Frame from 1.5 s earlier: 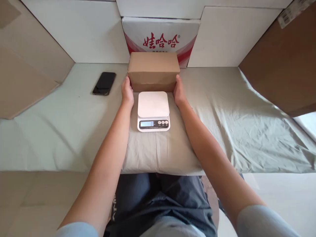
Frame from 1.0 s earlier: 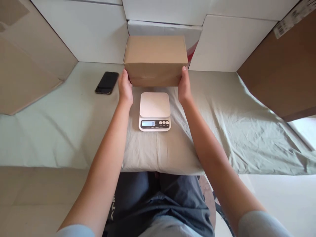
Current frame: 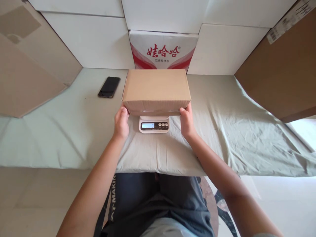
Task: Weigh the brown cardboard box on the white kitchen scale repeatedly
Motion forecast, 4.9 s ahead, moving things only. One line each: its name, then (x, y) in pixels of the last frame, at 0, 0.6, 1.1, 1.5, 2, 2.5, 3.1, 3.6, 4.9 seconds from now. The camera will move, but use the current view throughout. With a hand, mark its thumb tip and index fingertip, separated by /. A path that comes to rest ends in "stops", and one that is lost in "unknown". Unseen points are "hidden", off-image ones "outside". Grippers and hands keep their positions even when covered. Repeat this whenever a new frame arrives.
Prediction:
left hand: (123, 107)/(131, 101) (125, 107)/(129, 97) (115, 105)/(118, 92) (112, 102)/(119, 92) (114, 101)/(122, 91) stops
right hand: (179, 108)/(180, 92) (179, 107)/(179, 92) (192, 102)/(192, 89) (193, 100)/(190, 92) (191, 99)/(185, 92) (189, 99)/(183, 93) (189, 98)/(184, 92) (189, 97)/(184, 91) (191, 99)/(186, 92)

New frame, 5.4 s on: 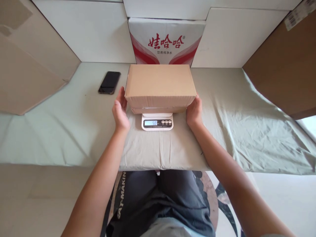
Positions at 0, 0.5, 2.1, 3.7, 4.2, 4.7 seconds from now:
brown cardboard box: (160, 89) (160, 89) (160, 88) (158, 73) (159, 73) (156, 63)
right hand: (196, 95)/(188, 89) (197, 97)/(189, 87) (193, 98)/(181, 91) (180, 82)/(181, 70) (180, 77)/(176, 70) (179, 72)/(176, 62)

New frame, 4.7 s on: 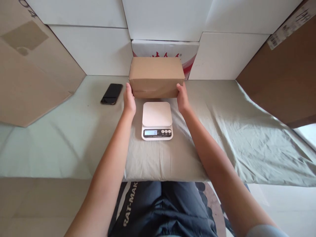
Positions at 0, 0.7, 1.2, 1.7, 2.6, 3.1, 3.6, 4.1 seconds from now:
brown cardboard box: (157, 77) (161, 99) (161, 101) stops
left hand: (125, 84)/(139, 82) (124, 118)/(136, 107) (124, 118)/(137, 109) (124, 117)/(137, 107) (119, 116)/(126, 102) (121, 113)/(128, 103) (121, 112)/(131, 104) (120, 112)/(129, 102)
right hand: (178, 84)/(175, 76) (183, 119)/(189, 98) (183, 118)/(187, 98) (182, 118)/(185, 99) (196, 112)/(197, 98) (194, 111)/(192, 102) (196, 111)/(191, 103) (192, 111)/(186, 105)

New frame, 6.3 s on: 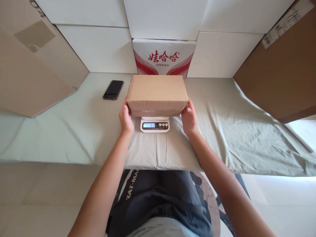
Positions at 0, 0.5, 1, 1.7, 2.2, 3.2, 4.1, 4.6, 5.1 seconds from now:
brown cardboard box: (157, 95) (157, 95) (157, 95) (157, 95) (157, 95) (158, 73) (158, 82) stops
left hand: (124, 105)/(132, 98) (125, 105)/(132, 100) (124, 105)/(132, 101) (124, 105)/(132, 100) (124, 105)/(133, 100) (124, 78)/(140, 78) unknown
right hand: (188, 107)/(183, 96) (188, 107)/(185, 96) (188, 107)/(183, 95) (187, 107)/(183, 96) (187, 107)/(183, 94) (182, 80)/(178, 71) (176, 85)/(175, 85) (179, 86)/(175, 82) (178, 83)/(174, 78)

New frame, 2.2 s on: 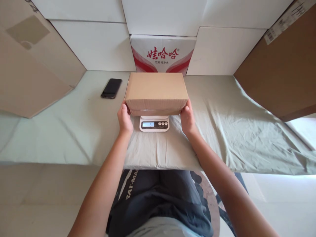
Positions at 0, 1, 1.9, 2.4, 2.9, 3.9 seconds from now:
brown cardboard box: (157, 94) (157, 71) (157, 80) (157, 79) (157, 78) (156, 93)
left hand: (122, 104)/(132, 98) (121, 76)/(138, 76) unknown
right hand: (187, 106)/(182, 92) (182, 78)/(177, 68) (176, 83)/(175, 83) (179, 84)/(175, 80) (177, 81)/(174, 76) (183, 109)/(180, 94)

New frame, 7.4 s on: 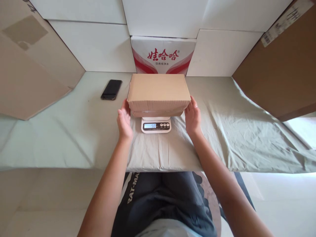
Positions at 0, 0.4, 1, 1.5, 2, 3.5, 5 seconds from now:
brown cardboard box: (159, 95) (159, 95) (159, 95) (159, 95) (159, 95) (159, 95) (158, 74)
left hand: (118, 109)/(127, 98) (117, 109)/(130, 98) (118, 109)/(129, 98) (119, 110)/(131, 98) (122, 110)/(132, 98) (125, 109)/(134, 99) (129, 81)/(137, 75)
right hand: (194, 104)/(189, 95) (195, 103)/(188, 95) (194, 103)/(188, 95) (194, 104)/(188, 96) (193, 104)/(186, 96) (195, 103)/(184, 90) (185, 76)/(178, 70)

